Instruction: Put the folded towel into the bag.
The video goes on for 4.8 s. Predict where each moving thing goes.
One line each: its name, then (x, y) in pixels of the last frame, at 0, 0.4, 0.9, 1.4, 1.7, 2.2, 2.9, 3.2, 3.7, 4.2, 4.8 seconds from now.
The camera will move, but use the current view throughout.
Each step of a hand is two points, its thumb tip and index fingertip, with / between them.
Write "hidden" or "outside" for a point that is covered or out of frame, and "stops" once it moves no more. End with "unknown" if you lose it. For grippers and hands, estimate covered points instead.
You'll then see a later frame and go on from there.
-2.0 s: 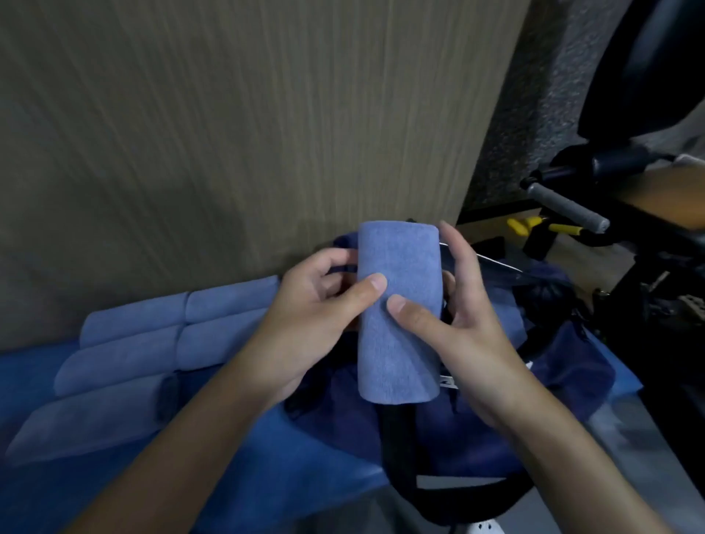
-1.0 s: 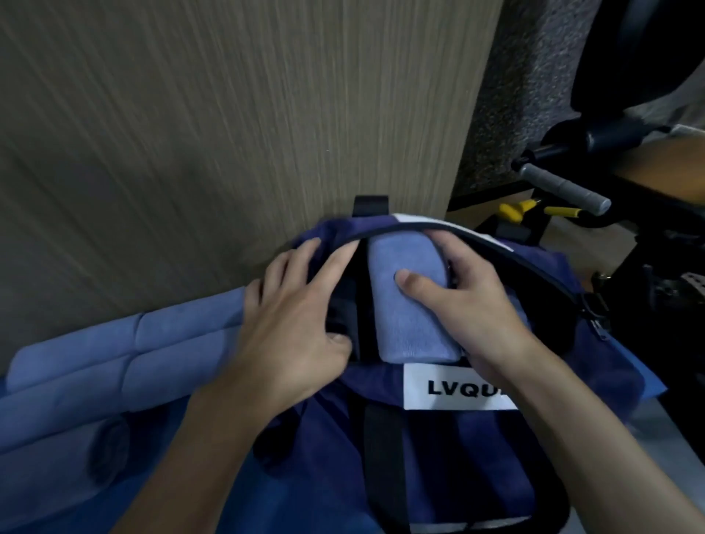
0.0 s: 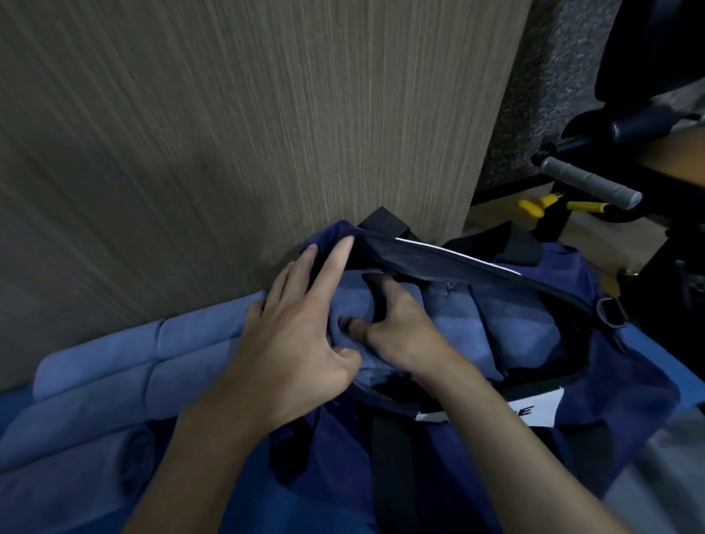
rolled blue towel: (363, 325) (349, 315) (344, 313) (339, 316) (359, 295) stops
rolled blue towel: (72, 481) (72, 481) (72, 481) (72, 481) (72, 481) (72, 481) (130, 471) (134, 477) (188, 319) (333, 279) (489, 317)
left hand: (349, 343)/(350, 227) (343, 355)/(352, 236) (342, 347)/(347, 231) (341, 351)/(342, 237) (336, 351)/(331, 245) (218, 370)/(231, 317) (57, 514)/(68, 448) outside/(52, 501) (5, 357)/outside (284, 265)/(303, 240) (396, 302)/(392, 307)
right hand: (338, 316)/(363, 266) (332, 308)/(361, 258) (318, 343)/(329, 277) (323, 354)/(326, 290) (327, 341)/(335, 293) (269, 371)/(270, 367) (77, 505)/(109, 441) outside/(93, 491) (167, 371)/(179, 330) (358, 342)/(397, 282) (489, 326)/(537, 209)

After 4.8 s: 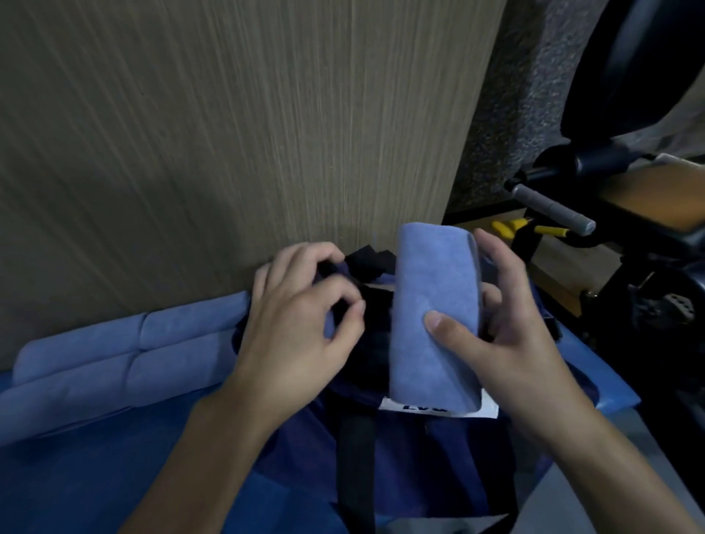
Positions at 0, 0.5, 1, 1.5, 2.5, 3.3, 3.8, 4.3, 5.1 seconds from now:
rolled blue towel: (436, 317) (421, 353) (381, 330) (380, 315) (377, 304) (380, 303) (380, 326) stops
left hand: (359, 300)/(356, 306) (350, 318)/(351, 225) (349, 287)/(349, 201) (353, 296)/(340, 201) (348, 298)/(340, 208) (341, 317)/(332, 221) (315, 334)/(308, 246) (79, 403)/(94, 368) (64, 421)/(68, 372)
right hand: (429, 320)/(471, 228) (412, 346)/(416, 284) (369, 309)/(377, 275) (371, 296)/(387, 265) (359, 313)/(384, 279) (350, 321)/(360, 280) (329, 328)/(335, 290) (139, 379)/(147, 369) (153, 392)/(164, 350)

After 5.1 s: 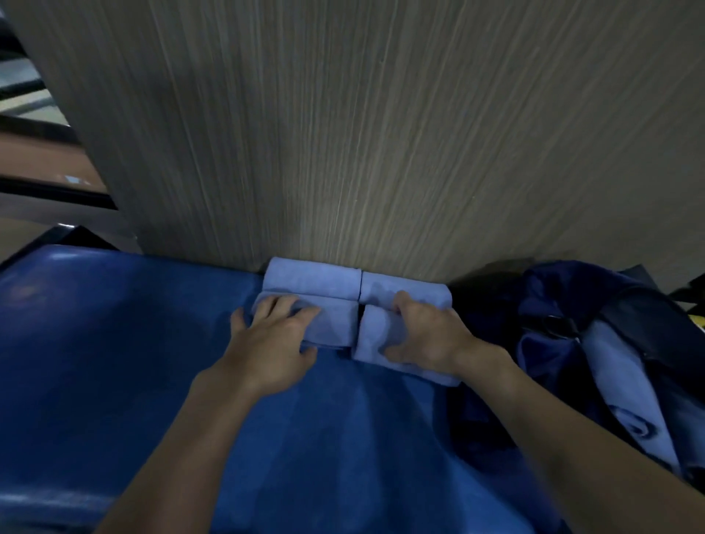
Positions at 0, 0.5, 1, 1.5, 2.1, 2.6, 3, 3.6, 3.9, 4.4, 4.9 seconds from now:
rolled blue towel: (405, 345) (551, 327) outside outside outside (681, 407) (657, 389) (680, 390) (680, 396) (686, 401) (687, 396)
left hand: (314, 339)/(316, 299) (562, 337)/(529, 302) outside outside/(693, 382) outside outside outside outside outside (675, 391)/(703, 343) (485, 340)/(486, 303)
right hand: (381, 346)/(393, 313) (565, 295)/(550, 278) outside outside outside (691, 391)/outside (681, 382)/(694, 351) (654, 398)/(671, 355) (654, 421)/(672, 362) (662, 430)/(689, 373) (593, 389)/(581, 359)

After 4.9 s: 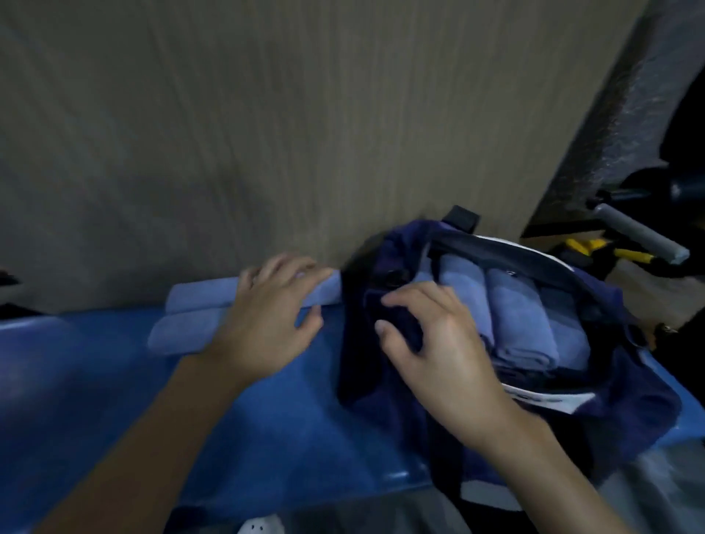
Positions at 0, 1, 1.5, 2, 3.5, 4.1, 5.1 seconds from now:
rolled blue towel: hidden (217, 349) (311, 295) (565, 314) (561, 330) (558, 330) (555, 324)
left hand: (318, 306)/(328, 276) (178, 379)/(194, 356) (257, 294)/(265, 272) (577, 286)/(564, 214) (608, 331)/(588, 288) (596, 354)/(584, 295) (591, 353)/(595, 309)
right hand: (380, 321)/(381, 301) (197, 365)/(225, 331) (292, 316)/(302, 303) (645, 309)/(618, 300) (612, 381)/(645, 273) (615, 379)/(642, 282) (600, 356)/(649, 269)

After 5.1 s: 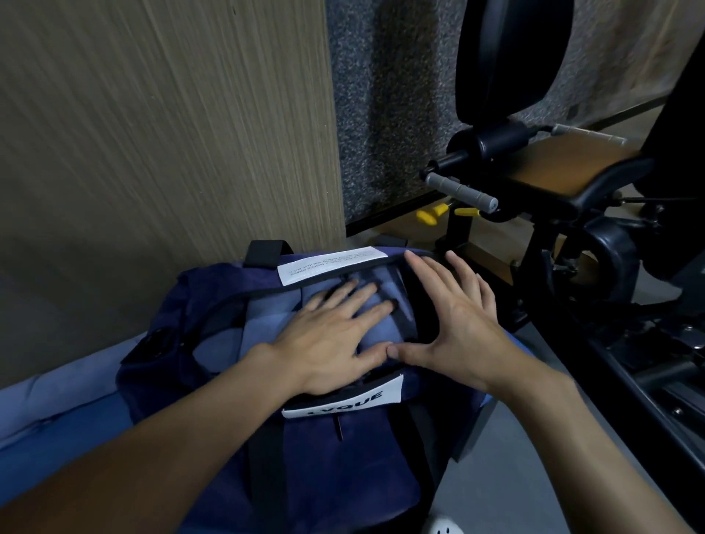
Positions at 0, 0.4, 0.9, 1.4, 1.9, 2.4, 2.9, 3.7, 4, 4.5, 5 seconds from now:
rolled blue towel: (95, 373) (95, 373) (95, 373) (121, 382) (21, 378) (87, 343) (328, 316) (262, 314) (247, 313) (247, 314) (236, 319)
left hand: (392, 342)/(394, 293) (184, 339)/(209, 331) outside (12, 523)/(6, 469) outside (66, 385)/(80, 346) (239, 335)/(256, 329) (215, 341)/(195, 224) (210, 344)/(194, 221) (207, 344)/(190, 223) (208, 351)/(187, 233)
right hand: (382, 351)/(408, 246) (273, 356)/(277, 306) (6, 419)/(25, 386) (80, 415)/(102, 363) outside (18, 355)/(99, 280) (323, 305)/(352, 226) (247, 293)/(253, 258) (224, 292)/(240, 254) (231, 301)/(248, 254) (211, 324)/(218, 272)

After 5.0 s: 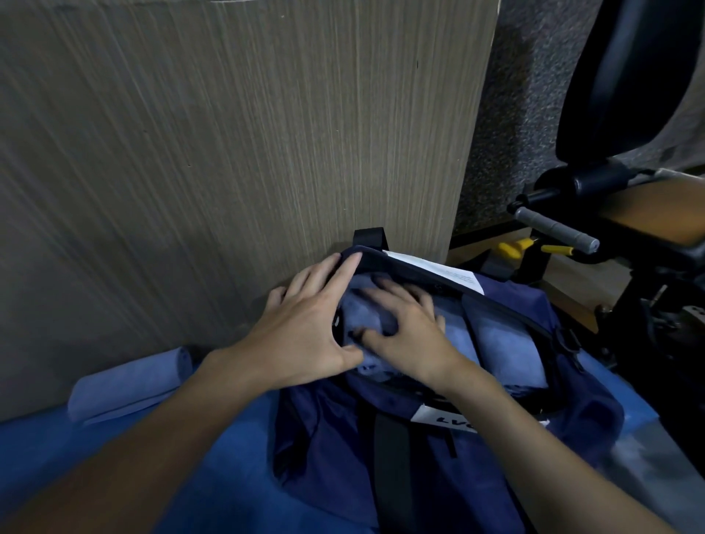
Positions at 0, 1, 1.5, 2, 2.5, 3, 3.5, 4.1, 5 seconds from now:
rolled blue towel: (372, 325) (376, 337) (376, 341) stops
rolled blue towel: (130, 384) (130, 384) (130, 384) (130, 384) (128, 387) (136, 400) (152, 357) (513, 320) (459, 325)
left hand: (363, 350)/(358, 245) (346, 360)/(346, 256) (352, 365)/(347, 270) (210, 391)/(209, 358) (136, 492)/(122, 441) (137, 493)/(121, 441) (99, 349)/(154, 352) (445, 281)/(441, 282) (459, 238)/(447, 227)
right hand: (355, 326)/(359, 281) (356, 350)/(371, 301) (361, 363)/(373, 299) (262, 362)/(256, 346) (132, 383)/(148, 357) (117, 422)/(142, 374) (120, 386)/(151, 353) (497, 294)/(543, 215) (452, 297)/(460, 270)

